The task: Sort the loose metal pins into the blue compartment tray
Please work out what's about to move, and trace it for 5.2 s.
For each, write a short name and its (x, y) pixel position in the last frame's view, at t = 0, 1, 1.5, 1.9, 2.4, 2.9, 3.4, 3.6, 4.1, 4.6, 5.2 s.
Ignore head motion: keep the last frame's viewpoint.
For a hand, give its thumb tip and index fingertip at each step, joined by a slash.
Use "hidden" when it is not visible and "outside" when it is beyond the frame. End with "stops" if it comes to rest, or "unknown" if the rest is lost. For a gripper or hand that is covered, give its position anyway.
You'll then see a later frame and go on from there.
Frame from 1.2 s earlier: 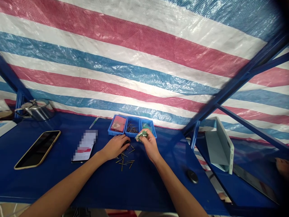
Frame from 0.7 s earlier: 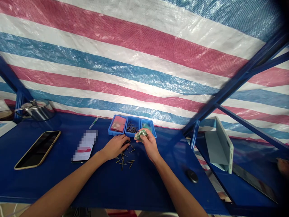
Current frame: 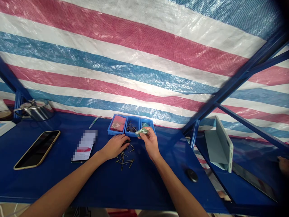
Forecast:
small green plastic packet: (141, 132) (142, 129) (141, 133) (140, 133) (141, 132) (142, 132) (144, 130) (142, 133) (143, 130) (146, 129) (146, 128)
right hand: (140, 133)/(143, 130) (143, 131)/(142, 133) (144, 131)/(142, 134) (141, 133)/(142, 133) (141, 133)/(142, 132) (143, 131)/(143, 131) (145, 129)/(145, 133) (146, 129)/(146, 135) (143, 131)/(143, 130) (147, 130)/(145, 129) (133, 142)/(135, 142)

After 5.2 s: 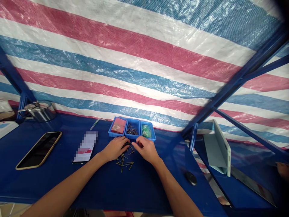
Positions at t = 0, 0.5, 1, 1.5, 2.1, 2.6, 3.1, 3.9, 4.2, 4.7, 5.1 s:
thin metal pin: (131, 153) (131, 149) (132, 146) (134, 141) (139, 137) (141, 135) (140, 135) (137, 137) (136, 138) (136, 137) (137, 135)
right hand: (133, 144)/(135, 144) (132, 148)/(132, 148) (133, 145)/(133, 146) (137, 139)/(133, 139) (140, 137)/(137, 137) (141, 136)/(140, 131) (140, 136)/(139, 132) (139, 137)/(136, 137) (138, 138)/(137, 141) (137, 137)/(136, 139) (139, 136)/(135, 133)

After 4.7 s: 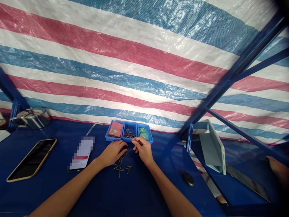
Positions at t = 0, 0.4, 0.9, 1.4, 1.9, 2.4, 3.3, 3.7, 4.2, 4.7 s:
thin metal pin: hidden hidden hidden hidden hidden hidden hidden (128, 151) (133, 142) (134, 141)
right hand: (134, 141)/(134, 143) (136, 140)/(133, 137) (135, 140)/(136, 142) (134, 142)/(134, 145) (133, 141)/(133, 142) (136, 138)/(134, 143) (129, 152)/(128, 152) (130, 150)/(129, 151) (136, 142)/(133, 143) (137, 141)/(134, 142)

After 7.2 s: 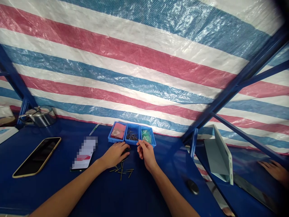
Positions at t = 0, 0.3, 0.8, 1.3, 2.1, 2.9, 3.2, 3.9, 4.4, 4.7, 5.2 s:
thin metal pin: hidden hidden (130, 152) (131, 148) (138, 141) (136, 143) (136, 143) (135, 142) (135, 141) (137, 142) (138, 141)
right hand: (140, 139)/(138, 145) (141, 139)/(138, 141) (132, 153)/(130, 153) (134, 146)/(134, 148) (140, 140)/(138, 143) (138, 143)/(134, 144) (137, 144)/(134, 145) (137, 142)/(135, 144) (137, 141)/(135, 144) (138, 140)/(137, 145) (139, 140)/(139, 145)

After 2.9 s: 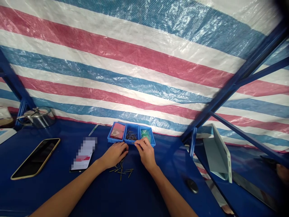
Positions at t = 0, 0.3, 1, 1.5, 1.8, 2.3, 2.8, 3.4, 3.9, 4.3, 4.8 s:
right hand: (137, 143)/(134, 144) (137, 144)/(134, 145) (136, 142)/(134, 143) (136, 141)/(134, 144) (137, 140)/(136, 145) (138, 140)/(138, 145) (138, 139)/(139, 147) (138, 140)/(136, 144) (131, 152)/(130, 150) (131, 152)/(130, 153) (131, 152)/(131, 153)

